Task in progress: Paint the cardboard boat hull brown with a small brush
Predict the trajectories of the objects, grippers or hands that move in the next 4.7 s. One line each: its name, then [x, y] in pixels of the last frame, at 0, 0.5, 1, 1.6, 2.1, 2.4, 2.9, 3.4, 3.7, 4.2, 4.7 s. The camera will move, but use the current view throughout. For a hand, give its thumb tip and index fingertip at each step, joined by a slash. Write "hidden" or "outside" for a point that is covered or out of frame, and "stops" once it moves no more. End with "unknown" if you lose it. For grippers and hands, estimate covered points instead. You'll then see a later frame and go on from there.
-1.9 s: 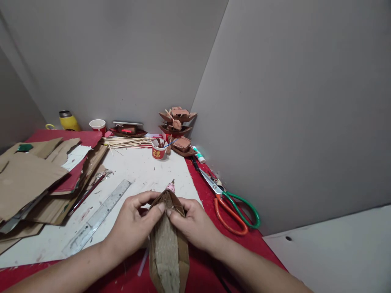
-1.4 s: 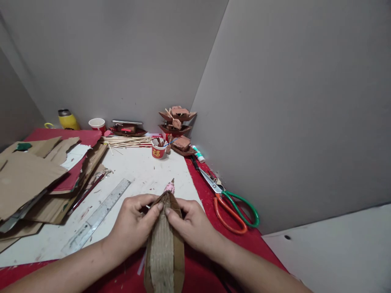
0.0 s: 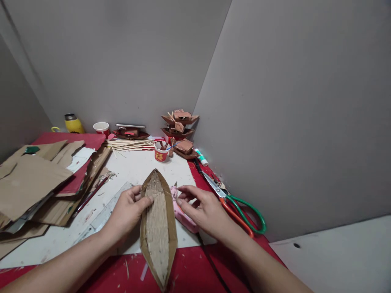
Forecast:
cardboard boat hull: [158, 228] [136, 200] [139, 209] [155, 228] [154, 227] [155, 229] [156, 231] [144, 199] [142, 188] [148, 190] [151, 199]
pink hot glue gun: [183, 213] [171, 209] [207, 182] [187, 198] [183, 200] [185, 203] [178, 209] [200, 184] [207, 176] [210, 180] [210, 180]
left hand: [159, 197]/[157, 193] [133, 180]/[131, 176] [135, 185]/[135, 180] [153, 200]/[154, 191] [151, 196]/[152, 187] [154, 200]/[154, 191] [155, 200]/[156, 191] [136, 186]/[136, 182] [132, 184]/[129, 178] [138, 189]/[137, 182] [118, 201]/[115, 191]
right hand: [178, 199]/[174, 193] [181, 219]/[181, 216] [197, 189]/[188, 191] [177, 202]/[172, 204] [176, 206]/[165, 194] [176, 208]/[169, 206] [173, 214]/[179, 224] unknown

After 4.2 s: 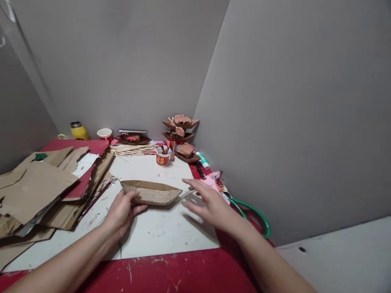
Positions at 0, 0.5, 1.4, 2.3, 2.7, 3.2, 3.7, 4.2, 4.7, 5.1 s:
cardboard boat hull: [151, 194] [155, 203] [172, 174] [157, 205] [155, 207] [157, 208] [156, 222] stops
left hand: [141, 193]/[140, 186] [121, 205]/[118, 195] [127, 187]/[131, 186] [132, 192]/[132, 189] [133, 201]/[135, 199] [133, 197]/[135, 199] unknown
right hand: [188, 199]/[184, 180] [182, 212]/[173, 207] [200, 188]/[190, 186] [187, 213]/[177, 208] [184, 211]/[177, 212] [203, 179]/[205, 192] [218, 170]/[223, 188] [208, 191]/[212, 185] [213, 184]/[217, 177] [215, 173]/[214, 170]

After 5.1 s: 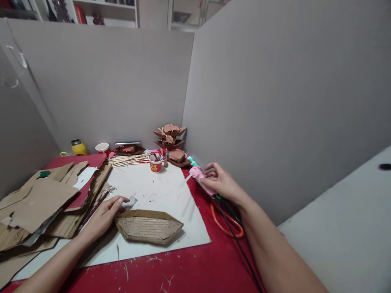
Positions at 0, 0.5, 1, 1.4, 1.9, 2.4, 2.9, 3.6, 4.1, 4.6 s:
cardboard boat hull: [148, 227] [148, 227] [148, 227] [148, 227] [148, 227] [147, 229] [147, 226] [145, 223] stops
pink hot glue gun: [199, 177] [190, 179] [189, 173] [187, 174] [187, 172] [186, 178] [195, 173] [193, 179] [190, 173] [190, 173]
left hand: [126, 199]/[129, 204] [124, 199]/[120, 214] [124, 205]/[122, 208] [124, 204]/[125, 207] [126, 203]/[126, 212] [130, 213]/[128, 221] [131, 212]/[130, 220] [128, 209]/[126, 218] [127, 202]/[122, 215] [128, 206]/[127, 217]
right hand: [200, 174]/[200, 171] [189, 177]/[183, 177] [190, 177]/[185, 176] [187, 185]/[184, 176] [189, 174]/[185, 171] [187, 183]/[184, 180] [195, 183]/[192, 178] [199, 183]/[194, 174] [161, 161]/[161, 158] [150, 162]/[151, 159]

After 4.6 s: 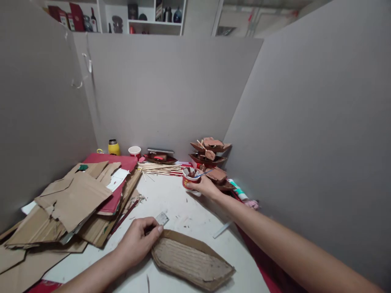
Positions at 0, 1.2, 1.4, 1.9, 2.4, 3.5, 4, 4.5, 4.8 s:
cardboard boat hull: [191, 260] [192, 268] [192, 267] [190, 269] [191, 269] [191, 263] stops
red paper cup of brown paint: [191, 180] [187, 195] stops
small blue paintbrush: [202, 174] [201, 189] [202, 183] [208, 185] [220, 192] [202, 242] [210, 249] [209, 248] [228, 249]
left hand: [163, 226]/[159, 240] [161, 258]/[168, 243] [162, 256]/[169, 244] [161, 266]/[167, 245] [158, 280]/[166, 257] [162, 271]/[165, 256] [164, 270]/[167, 251] [164, 268]/[170, 241] [163, 268]/[170, 240]
right hand: [186, 175]/[185, 171] [195, 182]/[196, 186] [201, 177]/[202, 183] [212, 176]/[213, 183] [231, 179]/[232, 189] [208, 236]/[207, 247] [218, 249]/[214, 260] [219, 250]/[216, 260] [235, 251]/[229, 257]

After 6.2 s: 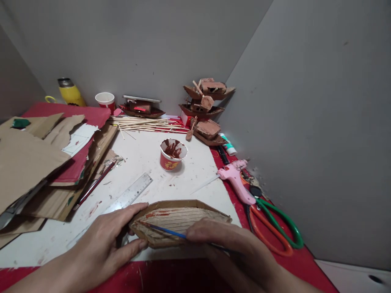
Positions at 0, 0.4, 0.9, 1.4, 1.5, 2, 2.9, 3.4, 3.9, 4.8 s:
small blue paintbrush: [186, 237] [188, 238] [190, 237] [204, 231] [213, 230] [214, 232] [222, 225] [218, 224] [275, 200] [192, 145]
left hand: [141, 240]/[147, 206] [141, 240]/[148, 206] [141, 239]/[148, 206] [142, 240]/[149, 207] [142, 240]/[149, 207] [142, 240]/[149, 207] [140, 241]/[149, 207] [141, 240]/[149, 207] [140, 239]/[148, 207] [136, 240]/[148, 215]
right hand: [208, 249]/[196, 233] [210, 249]/[197, 235] [210, 248]/[196, 234] [220, 236]/[203, 228] [223, 233]/[207, 229] [225, 234]/[207, 230] [230, 225]/[220, 235] [229, 230]/[214, 230] [299, 198]/[277, 197] [194, 140]/[195, 144]

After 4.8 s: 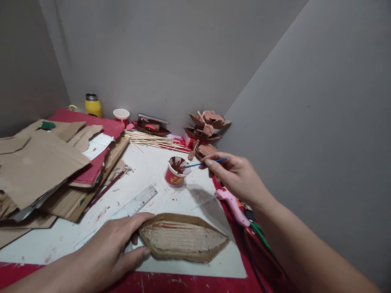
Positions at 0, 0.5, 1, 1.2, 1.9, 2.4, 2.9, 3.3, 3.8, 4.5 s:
small blue paintbrush: [202, 164] [222, 178] [197, 229] [192, 228] [201, 239] [211, 239] [210, 241] [200, 249] [199, 248] [204, 249]
left hand: [145, 246]/[158, 221] [146, 244]/[153, 212] [148, 243]/[157, 216] [148, 244]/[157, 216] [149, 243]/[159, 215] stops
right hand: [204, 160]/[203, 163] [239, 177]/[233, 178] [212, 226]/[202, 230] [206, 225]/[196, 228] [217, 241]/[203, 240] [218, 240]/[208, 240] [218, 246]/[209, 241] [212, 261]/[205, 247] [213, 260]/[207, 245] [218, 257]/[211, 245]

